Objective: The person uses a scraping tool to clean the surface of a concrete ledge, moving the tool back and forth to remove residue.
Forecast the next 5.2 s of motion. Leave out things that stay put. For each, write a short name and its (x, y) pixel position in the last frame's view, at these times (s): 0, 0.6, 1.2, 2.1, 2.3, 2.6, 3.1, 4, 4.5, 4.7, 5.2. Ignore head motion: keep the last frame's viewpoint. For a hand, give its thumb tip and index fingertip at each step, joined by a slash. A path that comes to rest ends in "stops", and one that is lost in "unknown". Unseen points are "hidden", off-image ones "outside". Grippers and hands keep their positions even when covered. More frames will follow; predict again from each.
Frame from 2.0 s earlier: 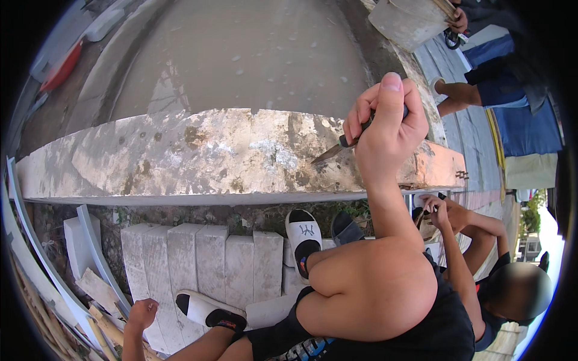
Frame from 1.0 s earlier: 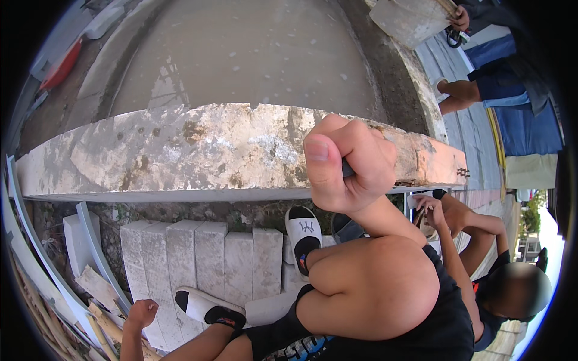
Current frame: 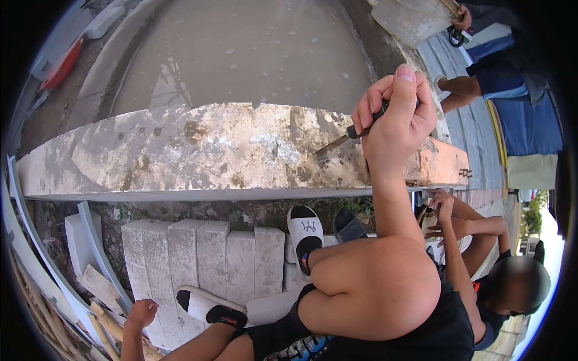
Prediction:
black-handled metal scraper: (354, 131) (345, 140) (342, 131) (367, 124) (366, 131) (355, 126) (345, 142) (336, 144) (360, 128) (347, 138) (377, 133)
right hand: (405, 72)/(391, 98) (367, 79)/(368, 115) (381, 60)/(370, 92) (416, 59)/(400, 83) (340, 96)/(343, 123) (397, 59)/(384, 87) (368, 83)/(367, 116) (361, 83)/(356, 112) (409, 63)/(395, 90) (398, 74)/(386, 106) (356, 86)/(356, 121)

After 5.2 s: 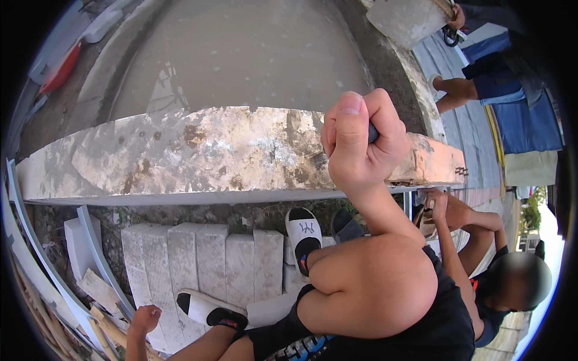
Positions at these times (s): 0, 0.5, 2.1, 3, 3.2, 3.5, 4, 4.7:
black-handled metal scraper: (372, 134) (344, 144) (379, 142) (379, 140) (371, 125) (350, 137) (369, 127) (369, 124)
right hand: (351, 89)/(352, 122) (360, 87)/(363, 122) (371, 97)/(367, 123) (368, 93)/(365, 125) (420, 72)/(404, 93) (395, 78)/(383, 104) (407, 70)/(392, 94) (352, 91)/(355, 120)

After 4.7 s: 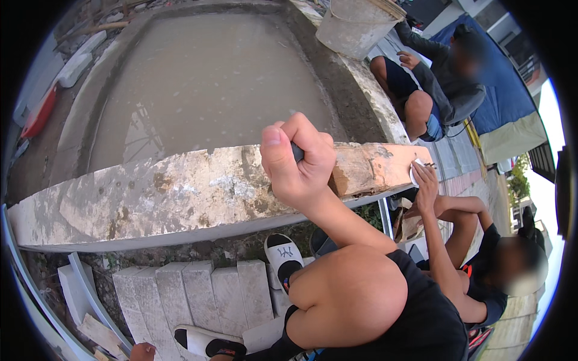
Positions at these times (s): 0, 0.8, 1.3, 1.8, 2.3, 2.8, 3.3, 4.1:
black-handled metal scraper: (296, 152) (322, 154) (318, 173) (306, 167) (298, 167) (279, 177) (307, 180) (315, 167)
left hand: (151, 350)/(152, 349) (144, 351)/(144, 346) (136, 353)/(138, 351) (126, 348)/(124, 344) (126, 344)/(126, 345) (129, 356)/(131, 358) (132, 353)/(134, 357) (133, 353)/(136, 358)
right hand: (272, 126)/(284, 150) (303, 130)/(309, 152) (350, 134)/(345, 151) (347, 119)/(345, 137) (344, 109)/(336, 136) (314, 113)/(317, 140) (287, 135)/(304, 160) (287, 126)/(309, 154)

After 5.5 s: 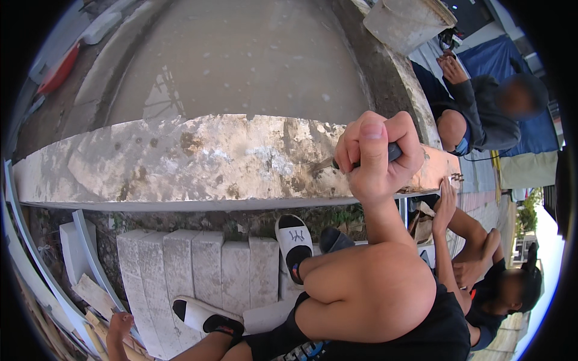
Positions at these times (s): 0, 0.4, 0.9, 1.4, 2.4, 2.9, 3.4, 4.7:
black-handled metal scraper: (349, 163) (344, 150) (337, 154) (364, 156) (343, 149) (364, 138) (357, 141) (347, 148)
right hand: (379, 111)/(382, 138) (390, 92)/(385, 118) (370, 93)/(374, 125) (336, 111)/(354, 142) (372, 89)/(377, 118) (390, 79)/(392, 107) (387, 80)/(385, 111) (374, 93)/(377, 122)

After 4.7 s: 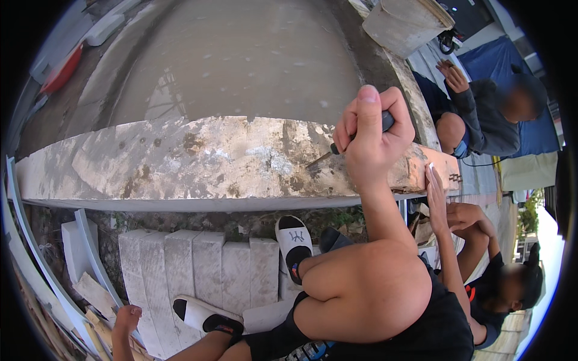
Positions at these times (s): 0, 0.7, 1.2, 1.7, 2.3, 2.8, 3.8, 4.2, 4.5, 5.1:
black-handled metal scraper: (340, 147) (350, 138) (349, 138) (336, 149) (338, 146) (354, 140) (375, 146) (368, 136) (343, 160) (356, 137)
right hand: (364, 94)/(369, 122) (374, 86)/(381, 115) (377, 79)/(379, 109) (350, 97)/(357, 128) (361, 94)/(362, 121) (390, 88)/(386, 116) (360, 105)/(367, 136) (360, 102)/(366, 130) (341, 108)/(351, 137) (381, 88)/(377, 114)

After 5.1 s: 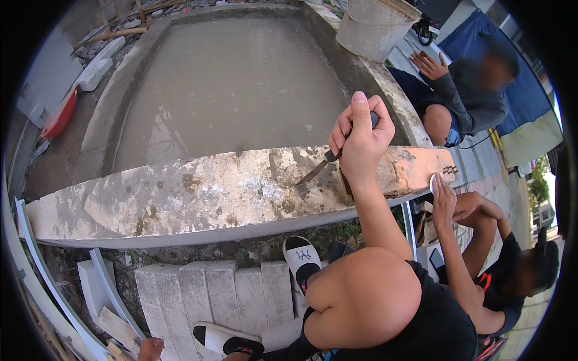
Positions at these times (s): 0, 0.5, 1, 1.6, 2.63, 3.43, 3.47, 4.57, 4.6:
black-handled metal scraper: (332, 155) (345, 180) (333, 164) (325, 179) (337, 187) (327, 177) (325, 176) (351, 183) (354, 185)
right hand: (348, 104)/(350, 129) (326, 134)/(344, 162) (321, 128)/(343, 150) (362, 142)/(369, 164) (369, 143)/(378, 167) (334, 104)/(337, 126) (331, 105)/(334, 125) (423, 139)/(399, 166) (425, 143)/(401, 169)

